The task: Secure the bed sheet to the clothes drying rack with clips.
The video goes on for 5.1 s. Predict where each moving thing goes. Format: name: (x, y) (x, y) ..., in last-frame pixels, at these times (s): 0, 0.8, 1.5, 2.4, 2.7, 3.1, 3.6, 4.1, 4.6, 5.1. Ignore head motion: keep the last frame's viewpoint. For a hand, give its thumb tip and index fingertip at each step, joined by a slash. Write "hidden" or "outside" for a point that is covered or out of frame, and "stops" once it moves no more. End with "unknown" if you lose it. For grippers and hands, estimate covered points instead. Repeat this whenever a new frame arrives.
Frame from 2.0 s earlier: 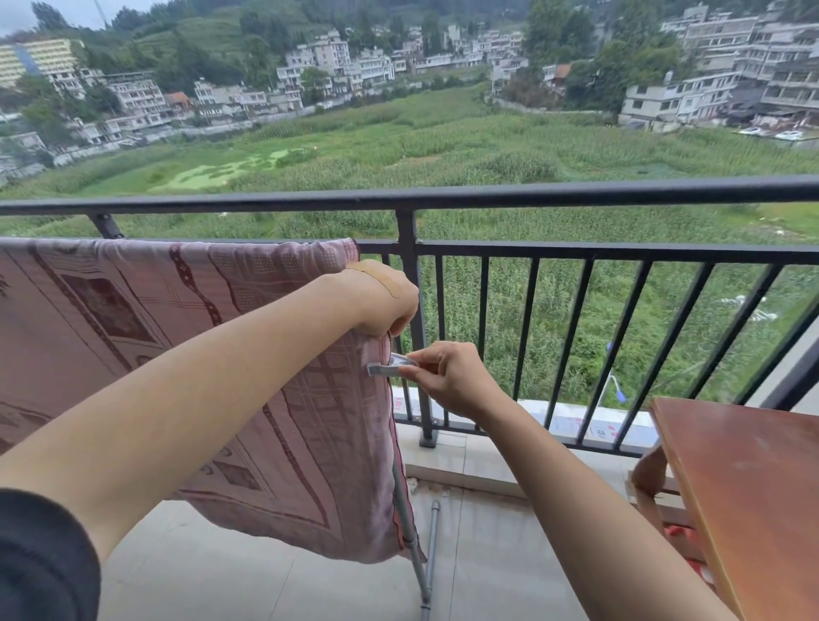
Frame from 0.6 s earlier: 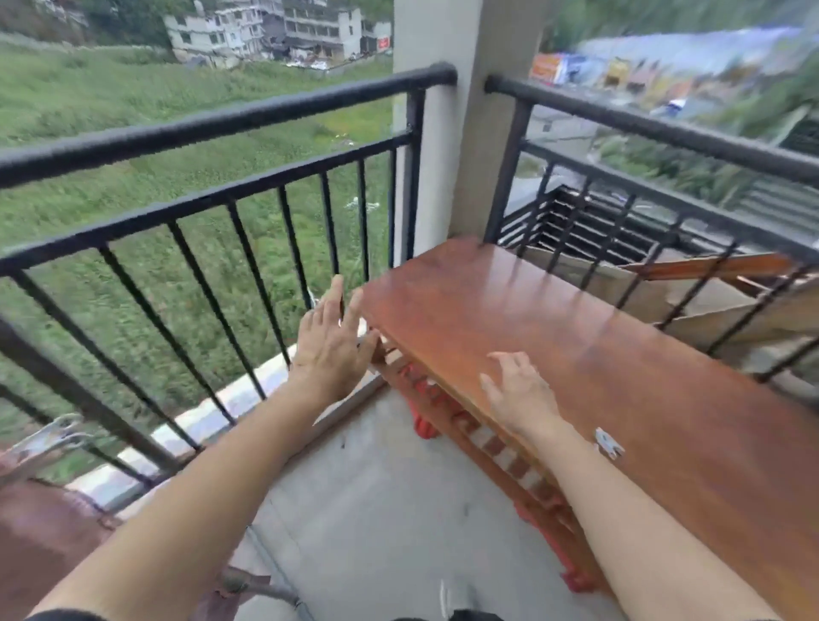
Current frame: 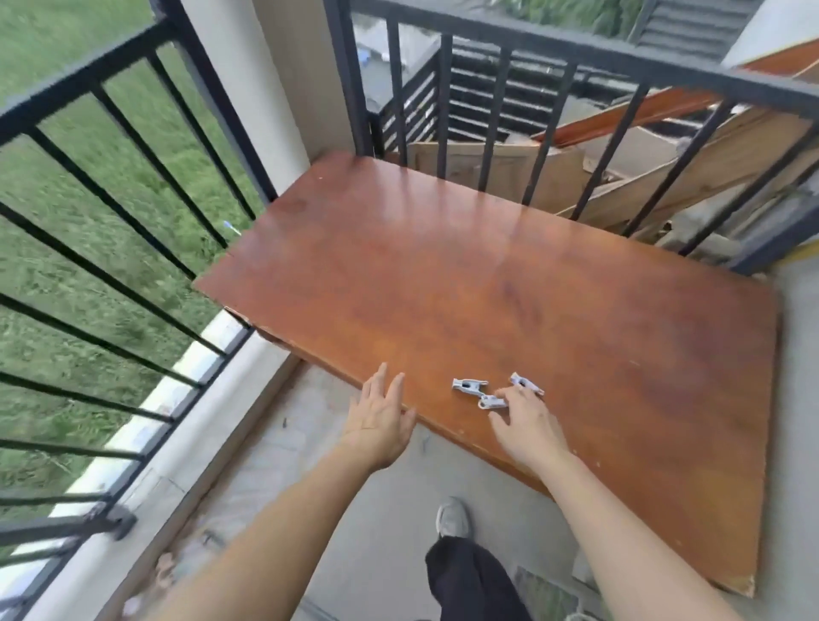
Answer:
grey plastic clip: (493, 402) (467, 363) (169, 541) outside outside outside outside outside outside outside
left hand: (414, 404)/(399, 369) (416, 422)/(406, 400) outside outside outside outside outside outside outside outside
right hand: (495, 412)/(497, 394) (473, 379)/(492, 390) (168, 558)/(190, 543) outside outside outside outside outside outside outside

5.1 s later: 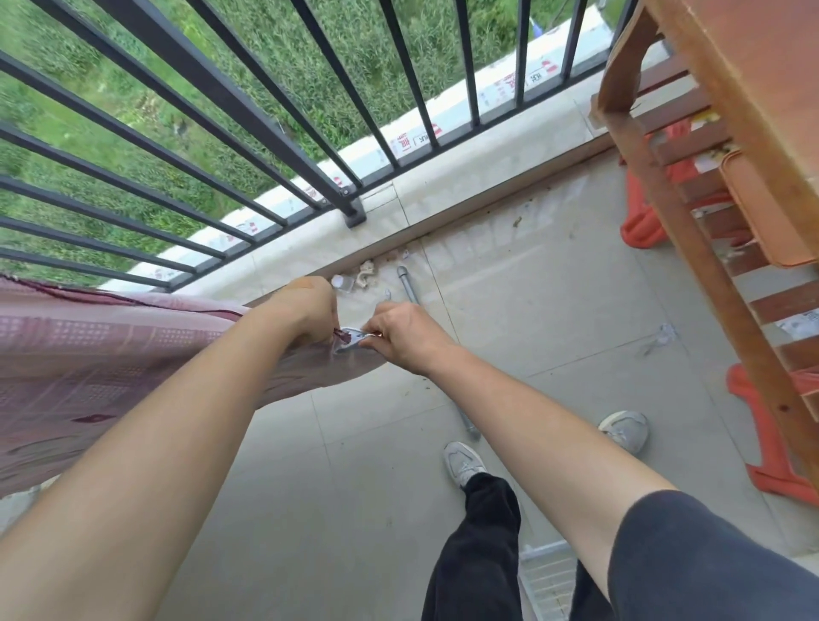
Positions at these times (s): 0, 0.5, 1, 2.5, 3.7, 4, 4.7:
pink patterned bed sheet: (96, 371) (81, 373) (120, 184) stops
left hand: (330, 339)/(327, 334) (326, 330)/(324, 317) (537, 288)/(514, 270) (612, 286)/(581, 242) outside outside outside
right hand: (361, 341)/(364, 330) (372, 354)/(372, 303) (731, 353)/(741, 316) outside outside outside outside

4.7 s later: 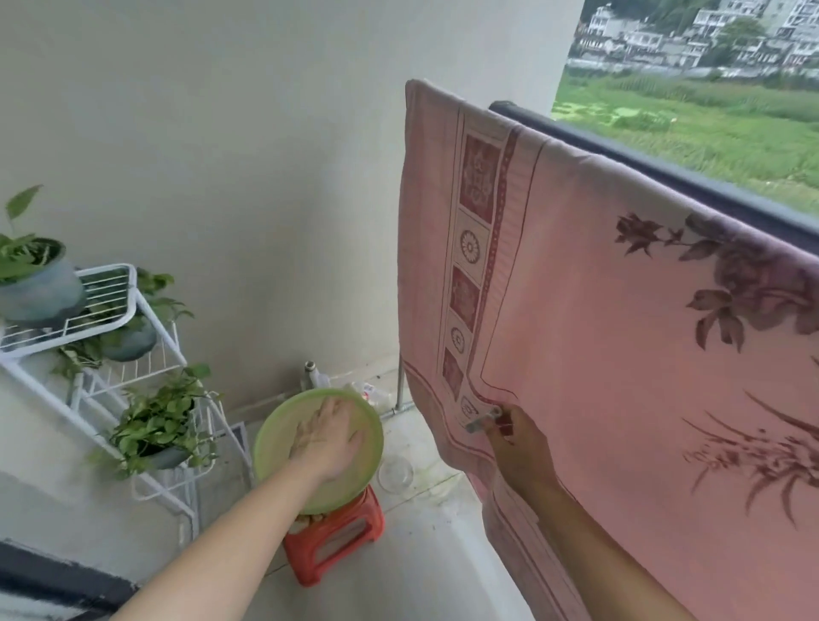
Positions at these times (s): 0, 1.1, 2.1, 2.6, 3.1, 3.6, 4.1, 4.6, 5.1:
pink patterned bed sheet: (627, 359) (627, 359) (480, 224) (453, 251) (469, 237) (448, 238) (442, 229) (449, 236) (445, 215)
grey plastic clip: (484, 420) (407, 222) (396, 194) (376, 169) (376, 163) (373, 172) (382, 172) stops
left hand: (363, 426)/(352, 401) (372, 281)/(360, 270) (412, 263)/(414, 255) (409, 260)/(414, 251) (430, 243)/(433, 249) (406, 256)/(408, 258) (405, 237)/(404, 238) (415, 234)/(423, 238) (408, 214)/(416, 226)
right hand: (485, 417)/(484, 414) (415, 227)/(416, 225) (410, 195)/(409, 195) (382, 163)/(389, 160) (379, 161)/(384, 157) (375, 171)/(382, 169) (386, 171)/(396, 177) stops

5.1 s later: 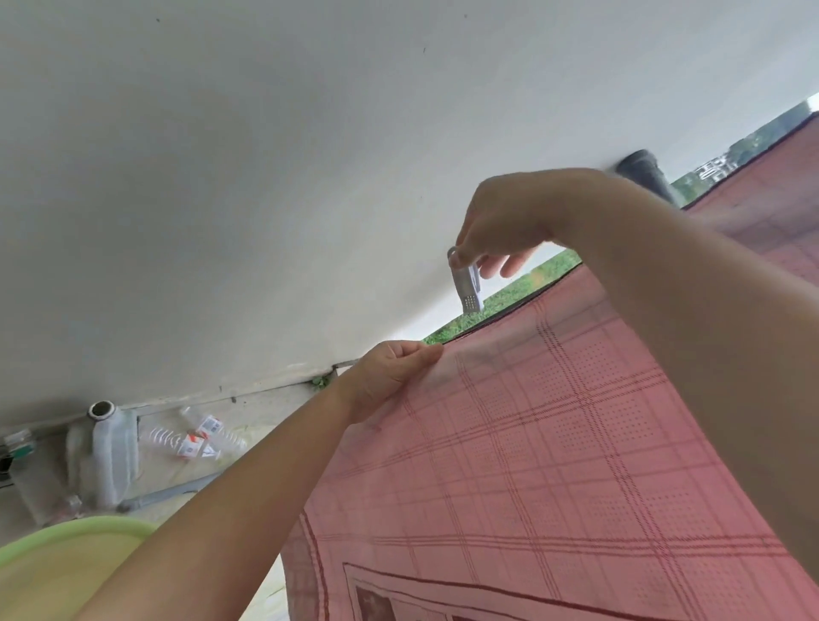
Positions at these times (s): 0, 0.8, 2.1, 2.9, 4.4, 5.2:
pink patterned bed sheet: (550, 448) (592, 440) outside stops
grey plastic clip: (466, 282) (520, 245) hidden (491, 254) stops
left hand: (442, 344)/(445, 370) (499, 325)/(506, 329) (260, 233)/(246, 240) unknown
right hand: (448, 259)/(460, 264) (509, 220)/(520, 225) (396, 201)/(424, 152) unknown

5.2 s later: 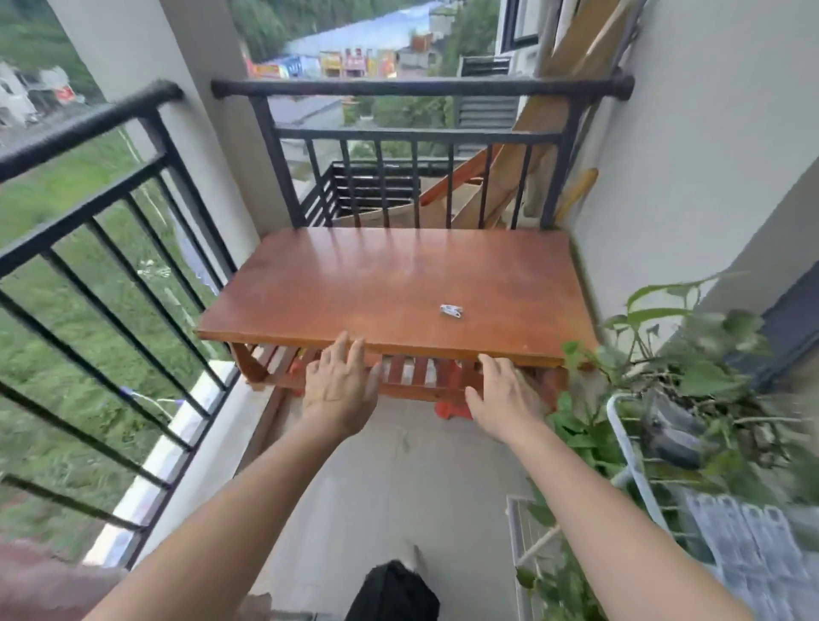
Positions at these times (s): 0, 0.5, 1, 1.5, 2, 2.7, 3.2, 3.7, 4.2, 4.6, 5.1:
grey plastic clip: (450, 310) (450, 310) (443, 313) (383, 300) (185, 475) hidden hidden hidden hidden hidden hidden
left hand: (379, 364)/(360, 337) (390, 294)/(383, 285) (377, 332)/(376, 326) (320, 317)/(307, 313) (87, 619)/outside unknown
right hand: (469, 385)/(484, 354) (449, 307)/(461, 296) (447, 318)/(452, 312) (385, 304)/(387, 298) (201, 477)/(188, 469) unknown

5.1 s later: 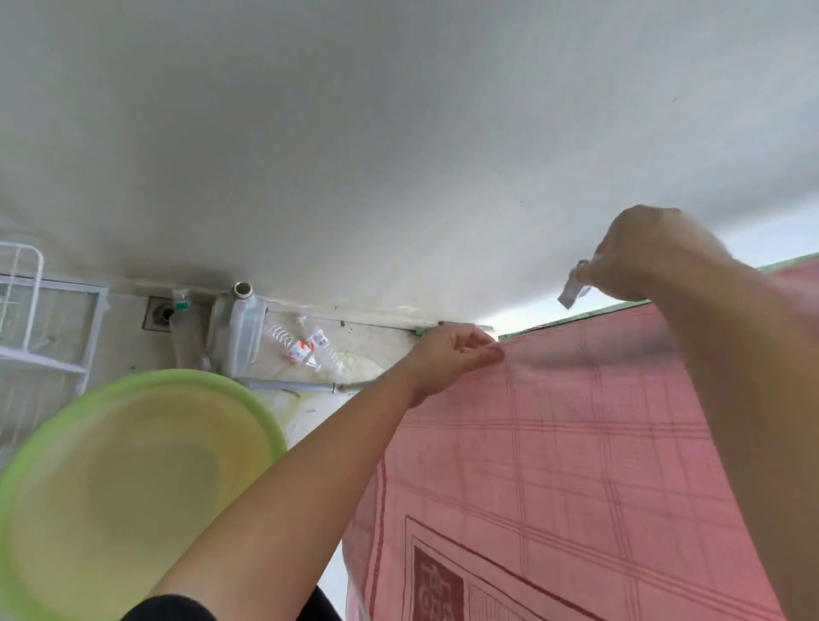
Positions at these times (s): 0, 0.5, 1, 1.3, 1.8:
pink patterned bed sheet: (576, 474) (580, 436) (568, 439) (573, 443) (559, 447)
grey plastic clip: (575, 286) (564, 263) (528, 251) (519, 292) (520, 325)
left hand: (501, 354)/(497, 355) (519, 351)/(505, 337) (502, 345)/(511, 347) (501, 344)/(506, 347) (497, 343)/(504, 342)
right hand: (570, 294)/(590, 286) (583, 251)/(586, 251) (519, 239)/(536, 238) (508, 274)/(524, 269) (510, 305)/(523, 299)

